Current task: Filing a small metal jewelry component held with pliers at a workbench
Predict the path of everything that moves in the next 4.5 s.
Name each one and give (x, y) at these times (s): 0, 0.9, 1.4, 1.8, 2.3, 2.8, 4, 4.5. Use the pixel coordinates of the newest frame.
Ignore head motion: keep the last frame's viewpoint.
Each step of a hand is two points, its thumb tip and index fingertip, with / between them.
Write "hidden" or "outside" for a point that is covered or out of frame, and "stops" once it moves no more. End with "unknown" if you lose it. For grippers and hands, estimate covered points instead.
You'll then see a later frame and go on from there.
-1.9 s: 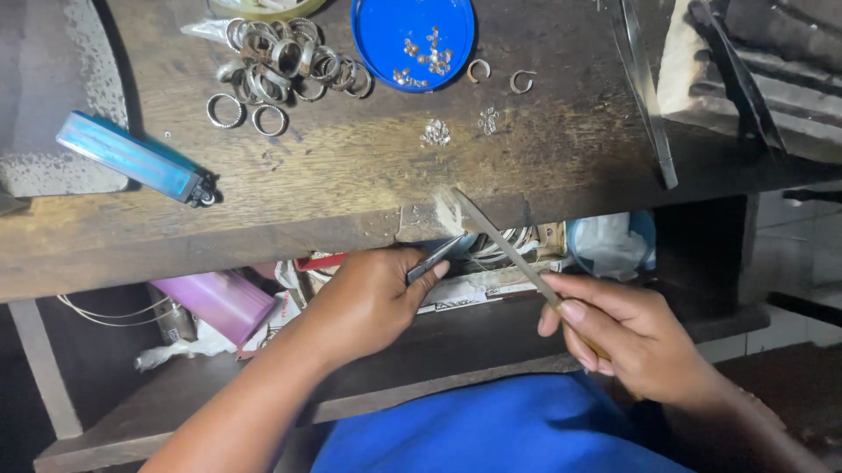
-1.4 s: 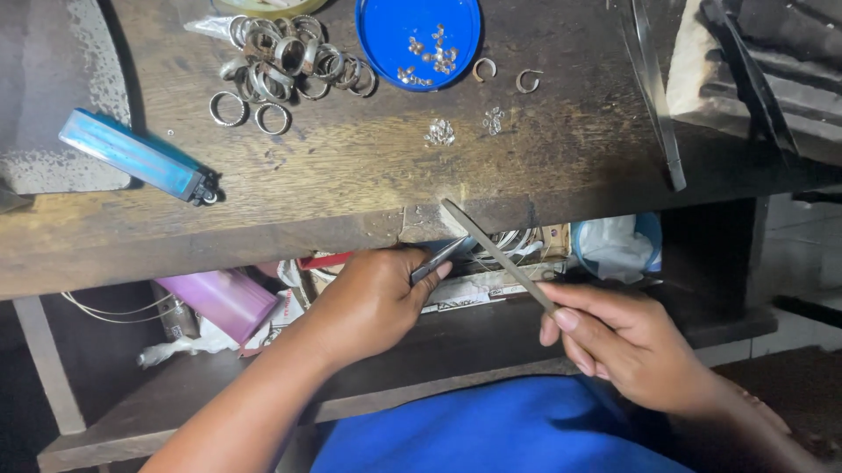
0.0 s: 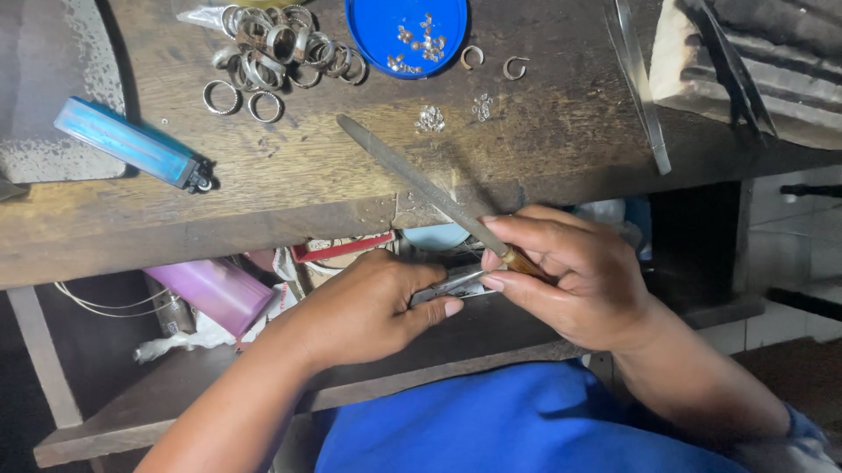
metal file with wooden handle: (458, 217) (472, 194) (516, 193) (503, 212) (467, 290) (565, 112) (567, 62) (568, 56)
needle-nose pliers: (430, 292) (427, 286) (421, 278) (418, 284) (421, 304) (427, 266) (368, 179) (368, 181)
tiny metal jewelry component: (484, 272) (481, 266) (503, 256) (483, 277) hidden hidden (431, 159) (433, 163)
left hand: (458, 308)/(431, 314) (455, 294)/(432, 300) (455, 280)/(421, 297) (479, 283)/(476, 291) (479, 279)/(476, 326) (474, 223)/(462, 272) (428, 158)/(435, 170) (427, 168)/(441, 166)
right hand: (488, 278)/(490, 222) (488, 277)/(493, 206) (511, 255)/(513, 179) (493, 279)/(509, 195) (505, 302)/(504, 276) (553, 204)/(561, 131) (551, 134)/(539, 74) (554, 132)/(542, 72)

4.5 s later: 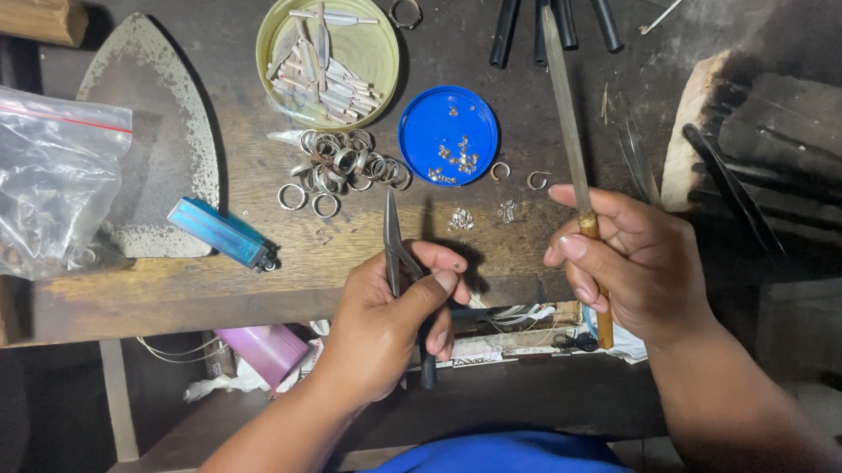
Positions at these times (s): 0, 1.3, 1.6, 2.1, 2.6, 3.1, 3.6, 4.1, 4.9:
metal file with wooden handle: (579, 181) (568, 194) (575, 197) (526, 300) (598, 217) (592, 213) (591, 219) (592, 229) (608, 228)
needle-nose pliers: (400, 280) (432, 216) (414, 224) (483, 385) (553, 235) (546, 232) (547, 229) (546, 236) (559, 224)
tiny metal jewelry component: (457, 268) (472, 227) hidden hidden hidden hidden hidden hidden hidden
left hand: (452, 273)/(464, 269) (459, 222)/(452, 224) (459, 211)/(461, 238) (491, 378)/(524, 300) (521, 429)/outside outside unknown
right hand: (566, 244)/(556, 190) (563, 247)/(547, 196) (564, 249)/(549, 196) (496, 385)/(497, 353) (560, 280)/(560, 275) (556, 279)/(573, 260) (555, 267)/(559, 261) (554, 277)/(561, 268) (565, 269)/(581, 259)

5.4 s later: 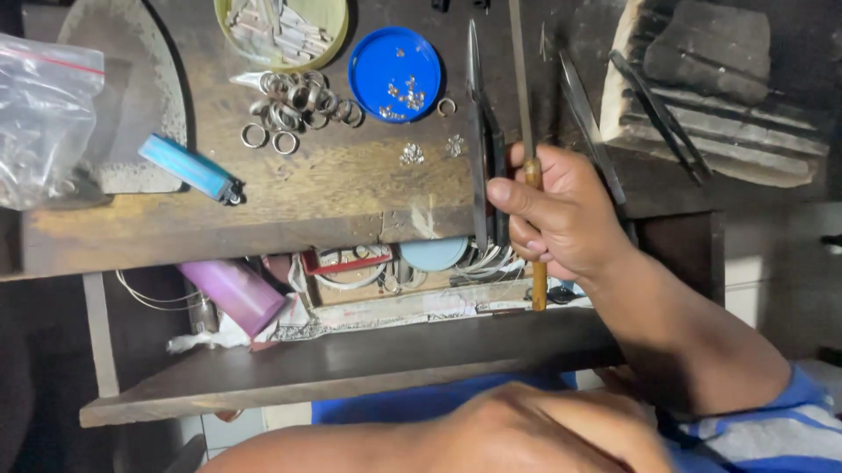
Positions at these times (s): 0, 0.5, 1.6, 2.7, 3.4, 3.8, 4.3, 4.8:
metal file with wooden handle: (528, 147) (527, 140) (445, 131) (522, 162) (534, 150) (539, 153) (549, 145) (543, 150)
needle-nose pliers: (484, 141) (480, 156) (445, 289) (441, 267) (435, 275) (436, 282) stops
tiny metal jewelry component: hidden hidden hidden (479, 216) (477, 221) (480, 234) stops
left hand: outside (342, 360)/(377, 338) (472, 301)/(468, 332) (457, 277)/(436, 293) (448, 275)/(422, 304) (455, 286)/(419, 314) (455, 287)/(434, 311) (453, 286)/(426, 310)
right hand: (491, 192)/(510, 179) (486, 211)/(495, 202) (473, 147)/(460, 131) (486, 212)/(483, 221) (494, 211)/(480, 215) (489, 243)/(479, 229) stops

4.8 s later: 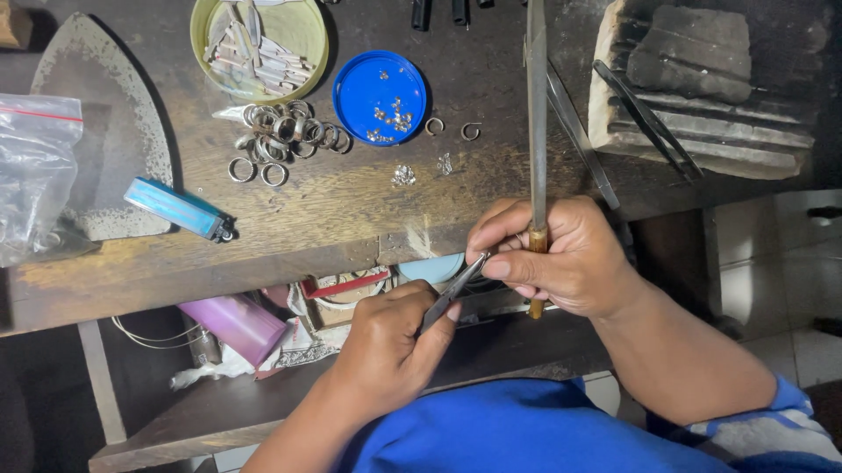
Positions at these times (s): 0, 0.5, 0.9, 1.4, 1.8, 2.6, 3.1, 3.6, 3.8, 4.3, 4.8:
metal file with wooden handle: (538, 164) (541, 165) (544, 162) (540, 163) (489, 168) (505, 330) (498, 330) (495, 329) (471, 295) (469, 289) (479, 304)
needle-nose pliers: (439, 307) (440, 307) (442, 304) (441, 303) (394, 295) (417, 300) stops
tiny metal jewelry component: (485, 255) (481, 256) (481, 254) (480, 253) (423, 246) (436, 251) stops
left hand: (456, 309)/(431, 334) (460, 310)/(461, 292) (463, 310)/(466, 274) (459, 308)/(455, 300) (420, 294)/(396, 321) (436, 298)/(435, 317) (438, 293)/(429, 318) (439, 295)/(424, 320) (438, 295)/(424, 321) (437, 294)/(426, 318) (437, 295)/(432, 314)
right hand: (488, 265)/(477, 247) (488, 263)/(478, 248) (486, 259)/(479, 249) (483, 257)/(476, 248) (480, 223)/(468, 184) (521, 344)/(498, 305) (509, 343)/(488, 306) (506, 341)/(485, 302) (481, 309)/(463, 269) (480, 299)/(462, 262) (488, 313)/(469, 275)

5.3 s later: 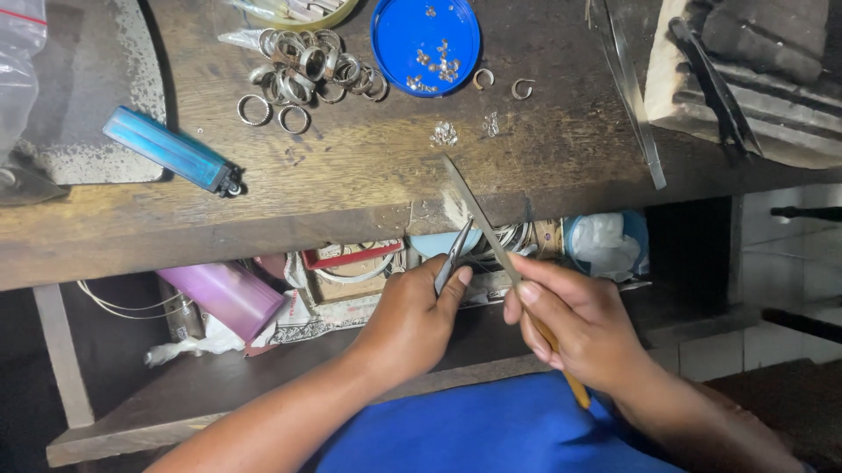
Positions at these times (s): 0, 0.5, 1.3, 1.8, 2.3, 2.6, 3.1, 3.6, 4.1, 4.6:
metal file with wooden handle: (516, 281) (513, 275) (516, 224) (513, 220) (509, 218) (507, 215) (517, 207) (561, 301) (545, 295) (539, 289)
needle-nose pliers: (445, 273) (443, 273) (458, 311) (455, 311) (453, 306) (453, 304) (438, 282) (425, 269) stops
tiny metal jewelry component: (472, 218) (471, 218) (515, 288) (511, 287) (508, 283) (508, 280) (488, 249) (468, 230) stops
left hand: (468, 272)/(454, 300) (465, 274)/(455, 295) (482, 331)/(477, 318) (481, 326)/(471, 318) (475, 319)/(461, 314) (475, 317)/(458, 311) (458, 289)/(435, 300) (446, 267)/(425, 284) (447, 268)/(423, 292) (449, 268)/(422, 294)
right hand: (528, 294)/(506, 252) (527, 289)/(507, 247) (521, 296)/(534, 227) (516, 295)/(529, 225) (515, 293)/(531, 222) (514, 291)/(528, 218) (522, 274)/(531, 207) (573, 311)/(547, 270) (557, 307)/(535, 267) (553, 302)/(528, 263)

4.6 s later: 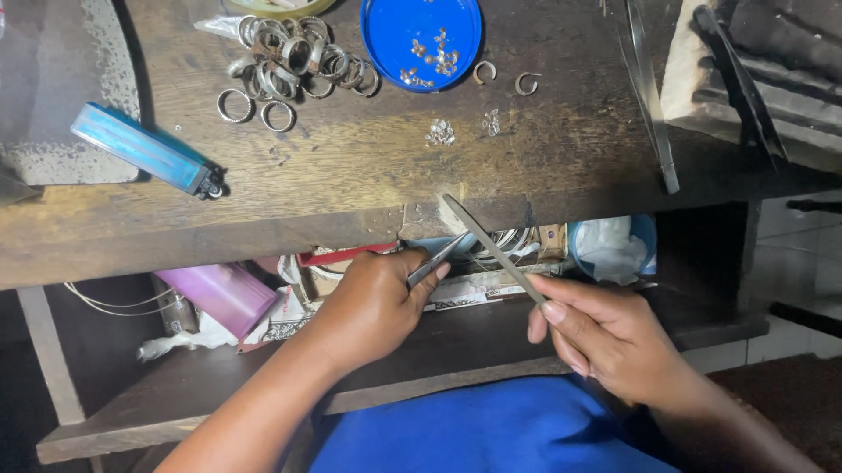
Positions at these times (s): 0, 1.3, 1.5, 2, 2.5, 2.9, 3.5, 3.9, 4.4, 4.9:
metal file with wooden handle: (537, 297) (514, 274) (529, 293) (522, 289) (498, 227) (494, 233) (494, 218) (496, 210) (534, 270) (508, 282)
needle-nose pliers: (422, 272) (421, 269) (421, 270) (419, 271) (437, 301) (439, 308) (442, 307) (443, 306) (418, 275) (417, 271)
tiny metal jewelry component: (467, 233) (467, 230) (467, 230) (466, 232) (498, 280) (499, 289) (499, 286) (501, 285) (464, 235) (461, 230)
left hand: (444, 271)/(415, 297) (437, 270)/(422, 286) (439, 269)/(419, 291) (439, 271)/(418, 293) (456, 313)/(428, 321) (463, 318)/(438, 319) (463, 320)/(450, 312) (464, 319)/(446, 312) (443, 276)/(422, 290) (442, 273)/(412, 300)
right hand: (551, 311)/(526, 270) (532, 294)/(508, 253) (545, 309)/(522, 269) (536, 306)/(514, 265) (505, 291)/(511, 223) (503, 295)/(511, 231) (500, 296)/(512, 221) (504, 298)/(517, 218) (548, 294)/(530, 243) (524, 300)/(499, 256)

